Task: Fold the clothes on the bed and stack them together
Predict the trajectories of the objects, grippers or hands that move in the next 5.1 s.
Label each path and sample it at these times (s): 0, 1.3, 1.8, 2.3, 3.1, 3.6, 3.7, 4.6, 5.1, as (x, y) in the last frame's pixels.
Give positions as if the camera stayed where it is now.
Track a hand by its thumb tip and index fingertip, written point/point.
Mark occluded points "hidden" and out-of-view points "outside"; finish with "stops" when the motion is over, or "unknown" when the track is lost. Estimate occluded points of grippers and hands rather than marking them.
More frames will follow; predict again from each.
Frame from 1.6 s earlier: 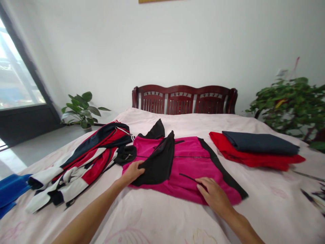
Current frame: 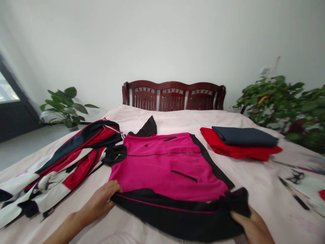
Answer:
pink and black zip jacket: (165, 175) (165, 153) (166, 156) (165, 155) (166, 151) (166, 154) (166, 156) (165, 157) (164, 168)
left hand: (112, 199)/(120, 196) (122, 157)/(121, 157) (124, 163)/(127, 158) (122, 163)/(124, 160) (153, 156)/(154, 149) (128, 163)/(134, 161) (129, 164)/(131, 162) (118, 175)/(127, 168) (106, 194)/(118, 190)
right hand: (227, 206)/(223, 197) (209, 134)/(209, 132) (213, 153)/(212, 152) (204, 146)/(204, 141) (186, 93)/(187, 86) (211, 153)/(210, 149) (211, 162)/(210, 161) unknown

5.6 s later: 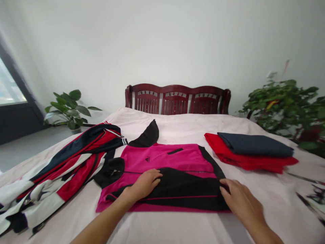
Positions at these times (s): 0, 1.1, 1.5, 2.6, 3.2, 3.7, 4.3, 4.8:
left hand: (159, 180)/(164, 178) (160, 185)/(163, 177) (160, 187)/(163, 176) (137, 139)/(135, 140) (131, 156)/(128, 157) (141, 147)/(137, 147) (139, 146)/(139, 148) (138, 150)/(142, 154)
right hand: (221, 187)/(219, 183) (240, 178)/(241, 180) (249, 188)/(244, 185) (190, 146)/(185, 142) (205, 160)/(198, 161) (191, 164)/(182, 165) (155, 156)/(152, 155) (157, 144)/(156, 144)

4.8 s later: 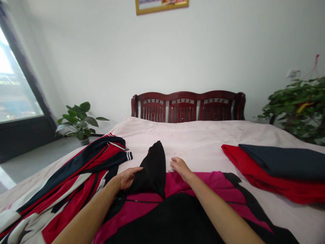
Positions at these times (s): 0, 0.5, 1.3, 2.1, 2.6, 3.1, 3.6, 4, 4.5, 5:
pink and black zip jacket: (178, 202) (175, 200) (174, 212) (178, 214) (178, 214) (177, 213) (181, 217) (181, 216) (180, 217) (181, 221)
right hand: (166, 161)/(165, 160) (165, 149)/(164, 147) (231, 184)/(233, 186) (228, 151)/(228, 152) (199, 190)/(194, 188) (170, 204)/(167, 207) (219, 177)/(213, 173) (233, 174)/(231, 172) (206, 180)/(206, 171) (246, 188)/(239, 181)

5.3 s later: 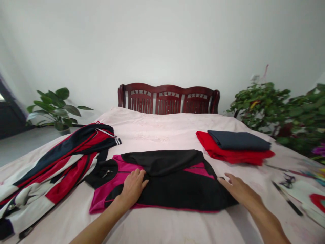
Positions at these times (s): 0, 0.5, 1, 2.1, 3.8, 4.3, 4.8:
pink and black zip jacket: (160, 180) (159, 177) (159, 178) (159, 178) (159, 178) (159, 178) (145, 180)
left hand: (145, 180)/(145, 176) (138, 179)/(139, 177) unknown
right hand: (219, 176)/(221, 175) (219, 173)/(217, 177) (151, 176)/(150, 175) (162, 169)/(158, 171) (208, 174)/(211, 170) (209, 169)/(202, 165) (168, 162)/(164, 151)

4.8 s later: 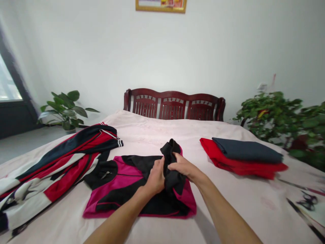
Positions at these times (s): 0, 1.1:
left hand: (165, 176)/(163, 156) (165, 160)/(165, 156)
right hand: (170, 167)/(167, 156) (167, 206)/(162, 195)

